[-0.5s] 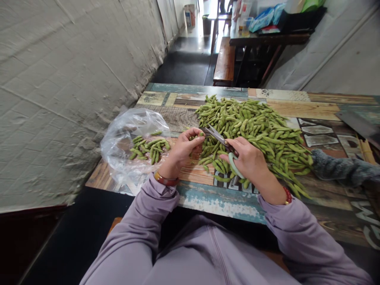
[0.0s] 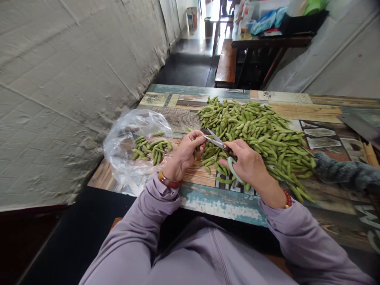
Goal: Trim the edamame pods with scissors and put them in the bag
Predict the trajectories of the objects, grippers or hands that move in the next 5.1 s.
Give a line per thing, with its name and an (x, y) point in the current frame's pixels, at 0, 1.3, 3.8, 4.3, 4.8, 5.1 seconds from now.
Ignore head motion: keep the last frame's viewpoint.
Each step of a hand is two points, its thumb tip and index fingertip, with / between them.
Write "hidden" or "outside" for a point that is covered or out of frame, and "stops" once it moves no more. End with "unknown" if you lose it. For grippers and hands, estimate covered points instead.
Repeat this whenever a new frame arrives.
scissors with pale green handle: (224, 147) (226, 149) (228, 137) (227, 140) (231, 142) (235, 141)
handful of edamame pods: (197, 147) (197, 150) hidden hidden (230, 188) (205, 151)
right hand: (222, 159)/(223, 145) (222, 158)/(222, 148) (224, 149)/(227, 140) (223, 150)/(226, 142) (225, 151)/(227, 141) (228, 150)/(231, 139)

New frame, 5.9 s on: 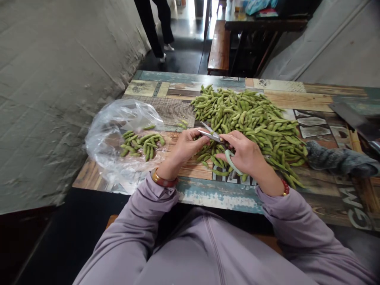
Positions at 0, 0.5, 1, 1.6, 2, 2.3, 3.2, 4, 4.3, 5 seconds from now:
scissors with pale green handle: (221, 142) (221, 144) (227, 136) (221, 140) (221, 140) (224, 139) (227, 137) (225, 138) (225, 138) (222, 139)
left hand: (214, 137)/(213, 139) (213, 140)/(211, 143) (204, 131)/(199, 132) (211, 136)/(203, 137) (209, 135)/(202, 136) (203, 128)/(197, 133) (200, 140)/(202, 142) (210, 142)/(211, 138) (206, 143)/(206, 142) (212, 137)/(208, 137)
right hand: (219, 154)/(218, 139) (219, 155)/(217, 142) (222, 147)/(224, 134) (219, 153)/(218, 138) (219, 153)/(219, 141) (220, 149)/(221, 138) (223, 146)/(223, 136) (222, 147)/(222, 137) (222, 147)/(222, 138) (220, 151)/(220, 137)

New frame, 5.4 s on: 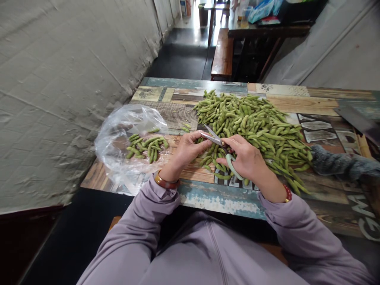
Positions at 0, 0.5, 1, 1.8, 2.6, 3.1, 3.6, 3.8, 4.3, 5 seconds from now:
handful of edamame pods: (198, 141) (199, 141) (196, 143) (198, 143) (190, 137) (203, 142) (195, 138) (195, 138) (195, 138) (199, 142)
left hand: (215, 142)/(214, 143) (214, 143)/(214, 144) (206, 135)/(200, 134) (212, 139)/(206, 140) (198, 133)/(198, 135) (207, 144)/(206, 144) (205, 139)/(203, 139) (208, 139)/(207, 136) (209, 136)/(209, 137) (214, 143)/(213, 143)
right hand: (219, 158)/(219, 143) (221, 156)/(220, 147) (222, 153)/(222, 141) (219, 154)/(220, 144) (222, 152)/(222, 143) (222, 152)/(221, 144) (225, 149)/(225, 140) (225, 148)/(224, 140) (222, 153)/(223, 141) (219, 158)/(219, 145)

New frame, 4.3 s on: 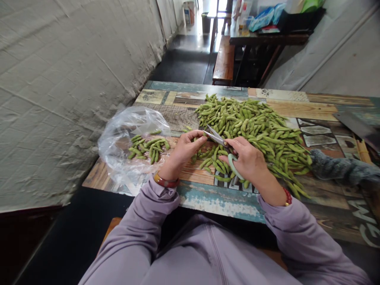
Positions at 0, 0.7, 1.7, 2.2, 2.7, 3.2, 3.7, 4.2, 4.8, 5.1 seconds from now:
scissors with pale green handle: (225, 144) (223, 148) (228, 143) (223, 146) (224, 146) (224, 148) (231, 141) (234, 138) (238, 137) (240, 135)
handful of edamame pods: (197, 140) (200, 144) (198, 140) (198, 142) (197, 143) (196, 145) (154, 140) (144, 141) stops
left hand: (210, 139)/(210, 140) (215, 145)/(214, 146) (208, 138)/(205, 140) (210, 141)/(208, 143) (210, 141)/(206, 144) (207, 137)/(202, 141) (159, 126)/(155, 127) (185, 150)/(186, 145) (239, 168)/(241, 158) (210, 118)/(208, 114)
right hand: (223, 155)/(223, 143) (219, 160)/(220, 147) (224, 154)/(226, 143) (221, 158)/(222, 145) (220, 158)/(221, 147) (221, 157)/(221, 146) (228, 148)/(230, 139) (230, 146)/(231, 138) (234, 142)/(234, 134) (234, 140)/(235, 132)

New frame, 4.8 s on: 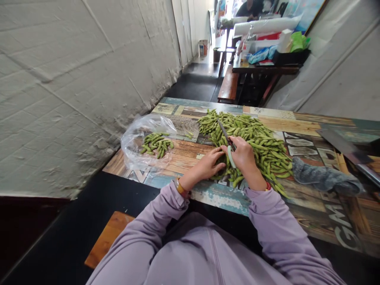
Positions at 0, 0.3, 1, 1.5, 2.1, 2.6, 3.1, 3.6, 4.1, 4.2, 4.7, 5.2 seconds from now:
scissors with pale green handle: (228, 141) (229, 139) (232, 136) (237, 135) (234, 136) (235, 135) (236, 136) (237, 134) (235, 135) (236, 134) (235, 135) (226, 141)
large pile of edamame pods: (246, 142) (246, 145) (248, 148) (258, 149) (259, 145) (259, 145) (256, 146) stops
single edamame pod: hidden hidden hidden (222, 112) (222, 112) (222, 112) (222, 112) (222, 112) (222, 111) (222, 111) (211, 131) (207, 135)
left hand: (226, 164)/(229, 157) (207, 125)/(207, 122) (225, 114)/(226, 114) (232, 119)/(233, 117) (197, 148)/(202, 145) (199, 143)/(205, 138) (212, 149)/(214, 139) (224, 129)/(223, 123) (224, 115)/(226, 114) (223, 116)/(225, 115) (214, 135)/(213, 131) (211, 136)/(212, 138)
right hand: (224, 144)/(225, 139) (224, 142)/(226, 137) (225, 139)/(227, 132) (229, 137)/(232, 131) (227, 140)/(230, 133) (227, 139)/(230, 133) (227, 139)/(231, 133) (229, 137)/(233, 131) (228, 137)/(231, 131) (228, 137)/(230, 131) (227, 138)/(230, 132) (220, 147)/(222, 138)

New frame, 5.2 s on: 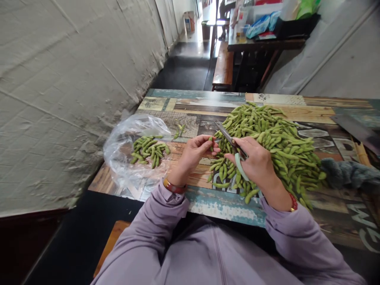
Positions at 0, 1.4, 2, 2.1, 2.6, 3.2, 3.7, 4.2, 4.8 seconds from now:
scissors with pale green handle: (233, 145) (225, 150) (225, 152) (225, 151) (227, 146) stops
left hand: (215, 142)/(216, 142) (219, 149)/(218, 152) (218, 150)/(218, 152) (218, 150)/(217, 152) (209, 141)/(207, 140) (211, 143)/(209, 144) (213, 144)/(211, 145) (213, 143)/(211, 146) (207, 137)/(203, 141)
right hand: (227, 153)/(228, 141) (223, 161)/(222, 147) (226, 162)/(223, 150) (226, 162)/(223, 150) (225, 156)/(225, 142) (224, 158)/(223, 143) (224, 157)/(223, 144) stops

